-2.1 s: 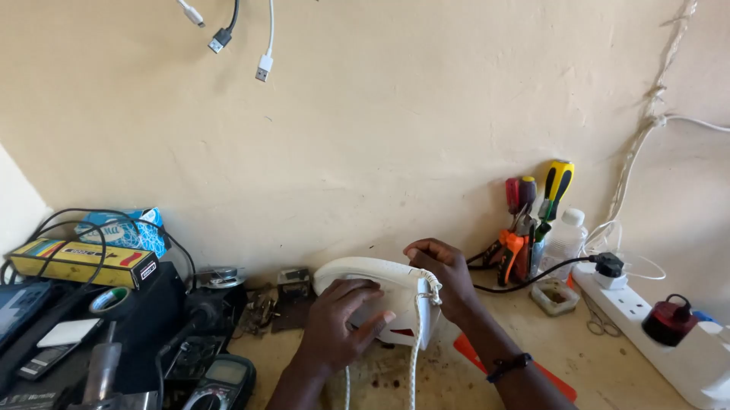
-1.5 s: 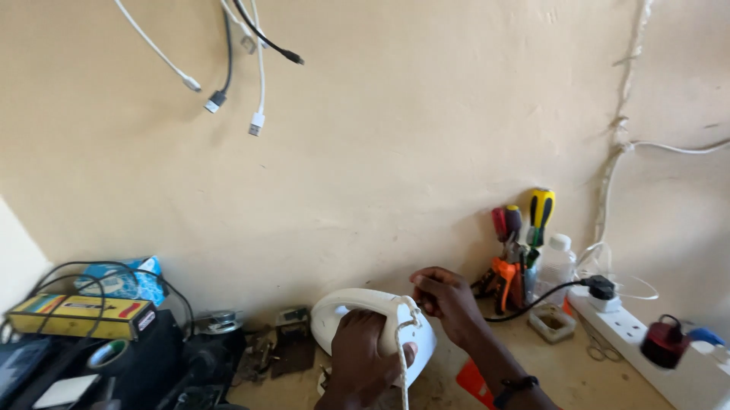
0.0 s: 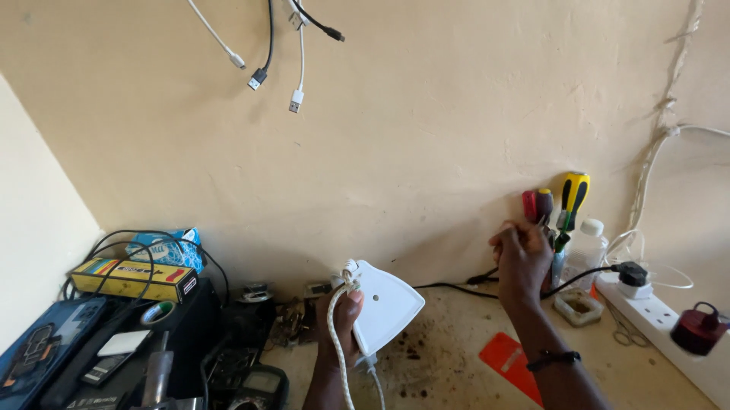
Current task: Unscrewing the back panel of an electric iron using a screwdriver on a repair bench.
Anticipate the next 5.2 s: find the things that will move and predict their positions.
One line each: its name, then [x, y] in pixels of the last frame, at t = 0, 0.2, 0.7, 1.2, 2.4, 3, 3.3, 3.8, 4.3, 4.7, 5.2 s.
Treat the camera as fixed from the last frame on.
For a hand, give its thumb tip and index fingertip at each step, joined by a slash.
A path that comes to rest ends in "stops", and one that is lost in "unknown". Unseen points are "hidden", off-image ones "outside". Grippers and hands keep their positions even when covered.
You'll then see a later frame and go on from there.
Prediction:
white electric iron: [376, 305] [379, 305] [382, 302] [387, 287] [403, 293] [396, 295] stops
red-handled screwdriver: [530, 216] [531, 216] [509, 193] [483, 218] [544, 264] [536, 280] [536, 290] [534, 291] [535, 291] [536, 287] [536, 286]
left hand: [360, 296]/[357, 314] [363, 295]/[359, 316] [367, 293]/[361, 313] [398, 287]/[395, 274] [448, 273]/[447, 294] [436, 282]/[438, 293] [436, 282]/[435, 293] [435, 284]/[433, 287] stops
right hand: [504, 228]/[503, 230] [522, 219]/[530, 200] [498, 183]/[500, 174] [510, 203]/[511, 200] [563, 253]/[571, 249] [559, 279]/[548, 270] [565, 291]/[548, 282] [563, 292]/[548, 284] [563, 293]/[550, 284] [547, 272]/[542, 273] [549, 275]/[544, 266]

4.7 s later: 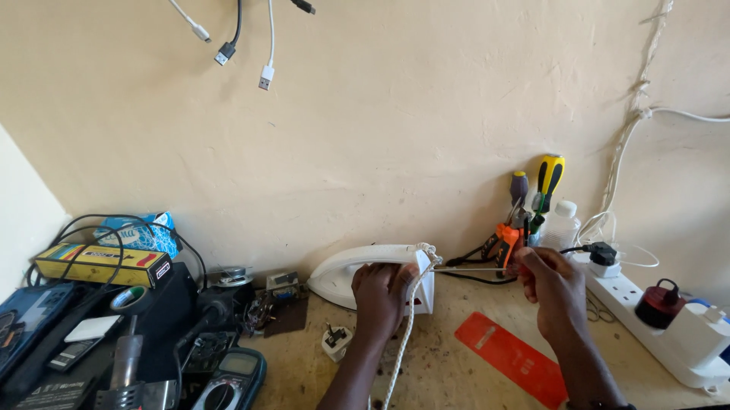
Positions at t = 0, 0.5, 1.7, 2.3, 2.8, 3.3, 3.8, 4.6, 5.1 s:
right hand: [520, 254]/[516, 255] [523, 257]/[518, 248] [530, 266]/[521, 250] [521, 249]/[512, 259] [523, 252]/[516, 275] [532, 259]/[522, 253] [526, 277]/[527, 253] [527, 277]/[527, 255] [518, 264]/[518, 260]

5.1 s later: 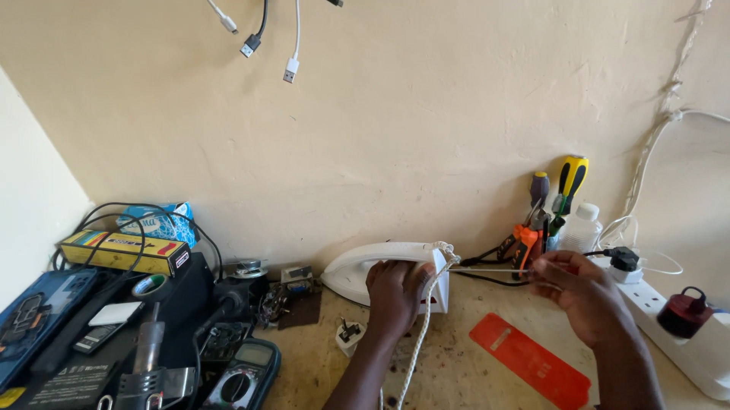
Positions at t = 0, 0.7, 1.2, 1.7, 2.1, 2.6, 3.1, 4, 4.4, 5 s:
white electric iron: [386, 274] [385, 273] [386, 275] [385, 274] [385, 274] [385, 274] [386, 275] [382, 271] [374, 271] [365, 273]
red-handled screwdriver: [530, 270] [530, 268] [532, 270] [540, 270] [532, 269] [531, 271] [531, 274] [563, 271] [551, 254] [470, 277]
left hand: [426, 265]/[427, 263] [426, 265]/[426, 263] [426, 265]/[429, 266] [427, 265]/[428, 265] [426, 264]/[428, 268] [427, 265]/[428, 268] [428, 265]/[428, 264] [385, 266]/[379, 281] [360, 267]/[363, 281] [347, 267]/[354, 268]
right hand: [538, 265]/[537, 261] [541, 277]/[541, 252] [542, 271]/[544, 255] [552, 270]/[559, 255] [540, 274]/[545, 257] [538, 266]/[537, 256] [540, 262]/[535, 271] [584, 268]/[597, 253] [572, 252]/[590, 235] [483, 290]/[517, 277]

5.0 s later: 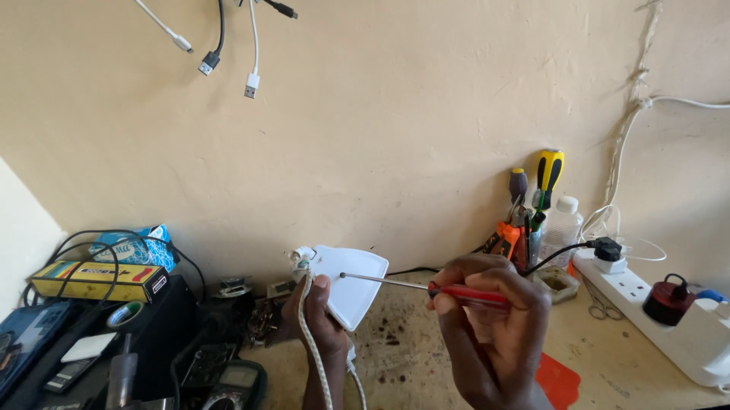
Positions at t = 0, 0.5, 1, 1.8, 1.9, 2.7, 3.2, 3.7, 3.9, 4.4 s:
white electric iron: [342, 286] [349, 284] [358, 277] [365, 267] stops
red-handled screwdriver: [433, 289] [435, 286] [459, 274] [478, 249] [481, 241] [493, 226] [499, 231] stops
left hand: [323, 281]/[331, 281] [331, 279]/[337, 293] [345, 273]/[350, 289] [367, 259]/[362, 288] [371, 257]/[367, 279] [389, 253]/[385, 254] [395, 252]/[392, 265] [396, 254]/[389, 255] [398, 255]/[391, 255] [399, 255]/[395, 262]
right hand: [448, 301]/[478, 286] [455, 292]/[479, 278] [469, 283]/[493, 273] [488, 255]/[517, 240] [492, 245]/[518, 229] [491, 219]/[500, 199] [510, 209]/[503, 224] [518, 218]/[509, 209] [501, 228]/[506, 222] [517, 220]/[511, 222]

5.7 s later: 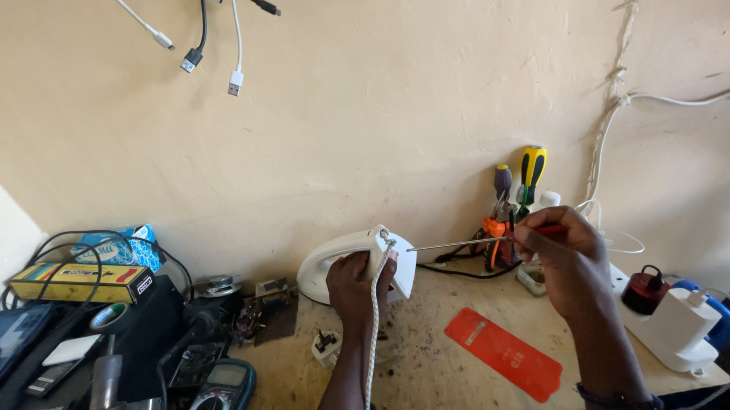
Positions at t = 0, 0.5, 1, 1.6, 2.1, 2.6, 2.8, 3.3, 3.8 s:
white electric iron: [357, 265] [359, 276] [393, 252] [357, 251] [349, 260] [358, 277] [359, 282] [360, 292] [358, 292]
red-handled screwdriver: [511, 237] [489, 274] [489, 288] [486, 286] [488, 295] stops
left hand: [394, 257]/[386, 256] [406, 274]/[391, 287] [424, 314]/[431, 284] [407, 308]/[404, 288] [404, 298]/[394, 265] [416, 302]/[401, 284] [414, 302]/[401, 285] [414, 302]/[393, 303] [408, 297]/[387, 303]
right hand: [519, 235]/[527, 230] [495, 280]/[494, 270] [493, 295]/[480, 289] [502, 298]/[479, 291] [434, 305]/[439, 309] [438, 301]/[438, 304] [441, 297]/[439, 300] [458, 292]/[453, 292] [438, 288]/[444, 289]

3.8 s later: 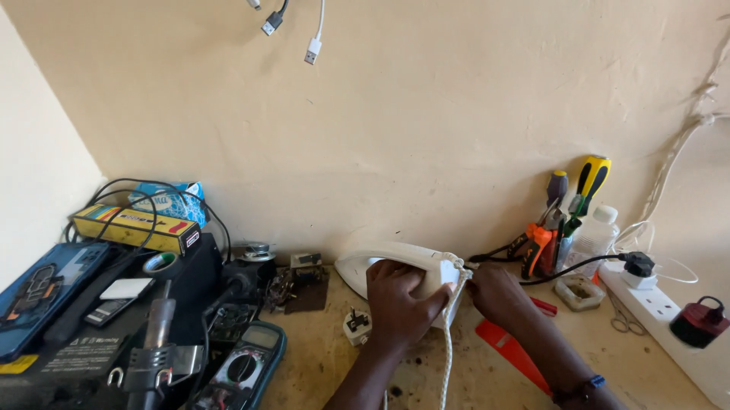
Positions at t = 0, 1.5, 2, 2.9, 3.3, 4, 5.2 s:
white electric iron: [399, 277] [412, 273] [418, 276] [397, 285] [410, 289] stops
white three-pin plug with braided cord: [357, 326] [357, 326] [357, 326] [357, 326] [357, 326] [342, 345] hidden
left hand: [451, 289]/[427, 291] [430, 281]/[422, 270] [435, 285]/[424, 281] [367, 261]/[362, 242] [385, 285]/[374, 259] [375, 268]/[377, 267] [414, 289]/[388, 255]
right hand: [471, 286]/[476, 288] [256, 246]/[255, 246] [280, 231]/[277, 236] [466, 284]/[438, 254] [452, 269]/[454, 247] [346, 357]/[339, 332] [562, 230]/[561, 224]

